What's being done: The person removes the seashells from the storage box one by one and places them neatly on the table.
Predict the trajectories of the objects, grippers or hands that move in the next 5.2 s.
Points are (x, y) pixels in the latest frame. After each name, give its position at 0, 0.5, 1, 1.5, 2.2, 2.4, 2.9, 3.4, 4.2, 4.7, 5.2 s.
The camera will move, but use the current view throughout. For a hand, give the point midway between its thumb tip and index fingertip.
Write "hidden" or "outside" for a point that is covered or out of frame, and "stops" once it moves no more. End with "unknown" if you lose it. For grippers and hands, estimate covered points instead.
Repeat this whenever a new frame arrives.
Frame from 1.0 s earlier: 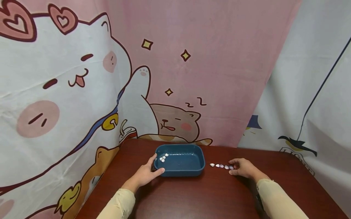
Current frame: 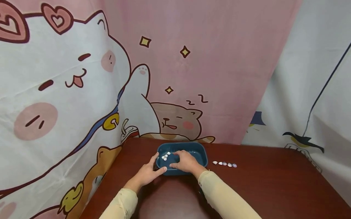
small white seashell: (163, 158) (163, 158) (163, 158) (163, 158) (171, 158) (173, 158) (178, 159) (182, 159) (187, 161) stops
right hand: (176, 160) (178, 164) (175, 166) (167, 166) (166, 164) (166, 162) (181, 159) (184, 159) (190, 161) (192, 163) (192, 163)

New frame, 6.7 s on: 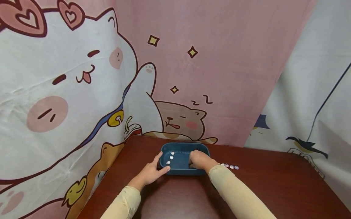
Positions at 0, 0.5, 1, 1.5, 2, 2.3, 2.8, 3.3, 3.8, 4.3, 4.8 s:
small white seashell: (190, 165) (207, 151) (242, 154) (244, 165) (240, 167) stops
right hand: (194, 168) (211, 151) (246, 155) (249, 166) (245, 170) (244, 170) (244, 170) (243, 170) (240, 155) (191, 155) (180, 164)

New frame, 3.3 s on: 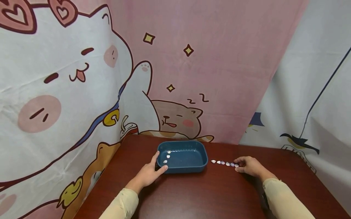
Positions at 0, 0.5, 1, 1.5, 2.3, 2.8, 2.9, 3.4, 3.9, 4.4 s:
small pinkish-white seashell: (165, 161) (165, 161) (165, 161) (165, 161) (165, 161) (167, 163) (168, 163) (172, 162) (173, 161) (182, 151)
right hand: (239, 167) (236, 153) (188, 153) (177, 162) (168, 164) (169, 165) (170, 164) (176, 163) (175, 165) (187, 153)

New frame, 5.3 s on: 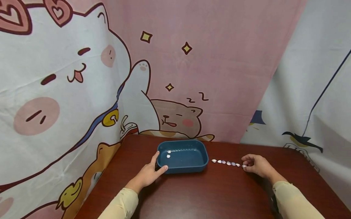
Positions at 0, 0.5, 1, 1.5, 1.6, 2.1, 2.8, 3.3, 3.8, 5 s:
small white seashell: (168, 156) (168, 156) (168, 156) (168, 156) (168, 156) (168, 156) (174, 156) (182, 157) (187, 157) (244, 152)
right hand: (247, 166) (246, 166) (247, 166) (245, 161) (240, 154) (174, 155) (178, 158) (186, 159) (192, 157) (247, 150)

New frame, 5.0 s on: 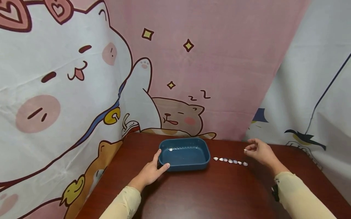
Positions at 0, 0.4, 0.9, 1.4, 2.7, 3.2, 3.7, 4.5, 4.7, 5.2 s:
small white seashell: (246, 150) (252, 165) stops
small white seashell: (171, 149) (171, 149) (171, 149) (171, 149) (171, 149) (168, 153) (171, 156) (177, 157) stops
right hand: (249, 148) (257, 161) (256, 162) (255, 162) (172, 151) (171, 155) (173, 159) (180, 159) stops

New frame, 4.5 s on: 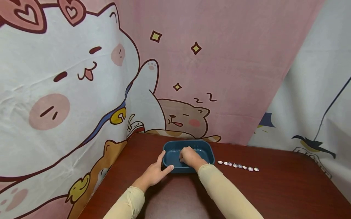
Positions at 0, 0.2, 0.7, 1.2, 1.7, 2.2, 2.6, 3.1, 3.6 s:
small white seashell: (181, 159) (181, 159) (182, 159) (187, 158) (220, 148) (260, 165) (263, 170) stops
right hand: (184, 161) (184, 162) (185, 162) (189, 158) (223, 149) (263, 164) (266, 169) (266, 170) (270, 170)

